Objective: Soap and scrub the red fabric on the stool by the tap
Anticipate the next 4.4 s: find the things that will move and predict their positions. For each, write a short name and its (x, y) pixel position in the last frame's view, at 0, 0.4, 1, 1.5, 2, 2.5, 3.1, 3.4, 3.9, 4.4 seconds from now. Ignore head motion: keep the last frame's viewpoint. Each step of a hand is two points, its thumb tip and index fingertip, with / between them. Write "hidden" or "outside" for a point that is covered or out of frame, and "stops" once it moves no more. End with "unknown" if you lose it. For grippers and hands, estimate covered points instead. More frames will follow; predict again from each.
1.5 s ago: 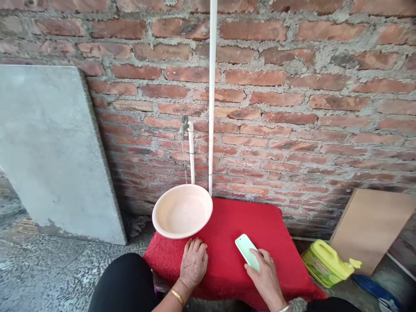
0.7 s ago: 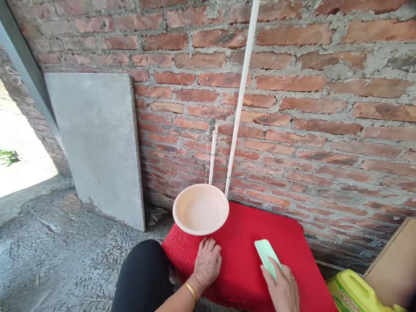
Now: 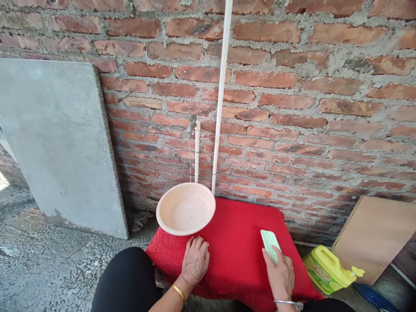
light green scrub brush: (272, 247) (267, 244) (271, 244) (257, 239) (242, 237) (226, 229) (230, 226) (258, 227) (260, 226) (256, 222)
right hand: (265, 249)/(271, 245) (260, 248)/(266, 245) (264, 248)/(269, 245) (254, 243)/(257, 240) (240, 245)/(243, 239) (225, 236)/(227, 230) (230, 233)/(233, 227) (250, 230)/(257, 228) (252, 228)/(258, 227) (251, 226)/(256, 224)

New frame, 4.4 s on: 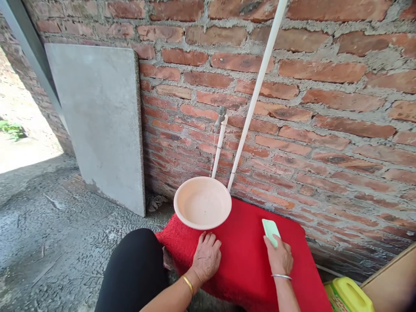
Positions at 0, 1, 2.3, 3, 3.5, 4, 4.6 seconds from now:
light green scrub brush: (272, 233) (264, 242) (282, 247) (335, 286) (315, 272) (291, 257) (239, 222)
left hand: (216, 250)/(219, 248) (215, 248)/(219, 247) (208, 244)/(213, 242) (209, 245)/(213, 242) (208, 244)/(213, 242) (211, 249)/(218, 247) (217, 252)/(220, 248)
right hand: (266, 236)/(272, 235) (262, 248)/(264, 244) (281, 254)/(283, 249) (327, 285)/(330, 283) (314, 282)/(312, 274) (292, 264)/(291, 260) (239, 228)/(241, 226)

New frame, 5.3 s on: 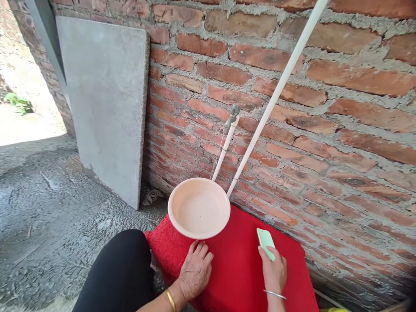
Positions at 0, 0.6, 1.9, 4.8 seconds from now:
light green scrub brush: (266, 244) (265, 235) (289, 255) (251, 266)
left hand: (206, 263)/(211, 259) (203, 261)/(211, 258) (198, 255)/(206, 253) unknown
right hand: (261, 244)/(263, 245) (258, 235)/(260, 235) (287, 264)/(288, 261) (253, 279)/(254, 271)

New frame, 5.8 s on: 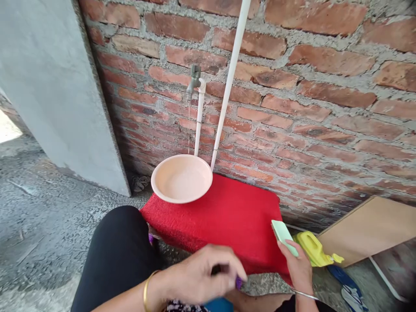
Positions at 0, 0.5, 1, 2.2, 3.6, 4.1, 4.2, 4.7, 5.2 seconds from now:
light green scrub brush: (285, 237) (280, 253) (281, 259) hidden (220, 230) (225, 227) (207, 228) (213, 226) (228, 228)
right hand: (283, 240)/(287, 241) (281, 263)/(285, 261) (281, 267)/(284, 265) unknown

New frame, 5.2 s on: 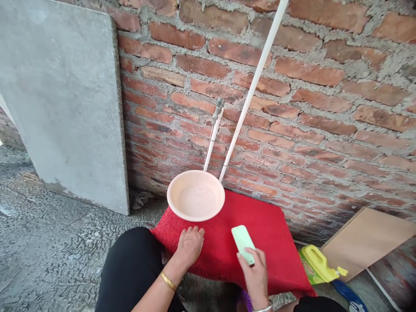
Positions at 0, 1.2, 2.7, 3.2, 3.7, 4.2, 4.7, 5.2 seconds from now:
light green scrub brush: (244, 245) (237, 258) (257, 243) (249, 232) (247, 237) (260, 234) (251, 226) (245, 219)
left hand: (200, 237)/(201, 236) (203, 264)/(208, 229) (201, 257)/(205, 227) (201, 257)/(206, 228) (198, 257)/(204, 227) (202, 258)/(205, 228) (209, 262)/(209, 228) (210, 261)/(210, 228)
right hand: (240, 254)/(244, 250) (240, 271)/(241, 264) (254, 248)/(255, 248) (250, 242)/(250, 239) (250, 246)/(249, 243) (259, 239)/(259, 238) (247, 230)/(248, 229) (242, 224)/(244, 223)

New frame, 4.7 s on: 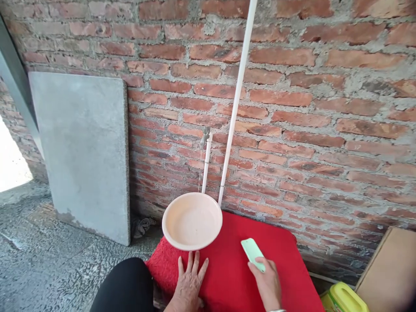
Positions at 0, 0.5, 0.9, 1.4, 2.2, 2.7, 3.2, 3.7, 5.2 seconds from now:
light green scrub brush: (254, 255) (246, 246) (230, 238) (232, 237) (234, 237) (239, 234) (239, 229) (237, 221) (303, 252)
left hand: (207, 306)/(208, 259) (209, 303)/(210, 259) (205, 302)/(208, 260) (207, 307)/(208, 260) (207, 306)/(208, 260) (208, 306)/(209, 260) (204, 295)/(209, 261) (200, 279)/(208, 263) (195, 298)/(202, 257)
right hand: (249, 261)/(252, 260) (243, 253)/(245, 251) (230, 245)/(232, 243) unknown

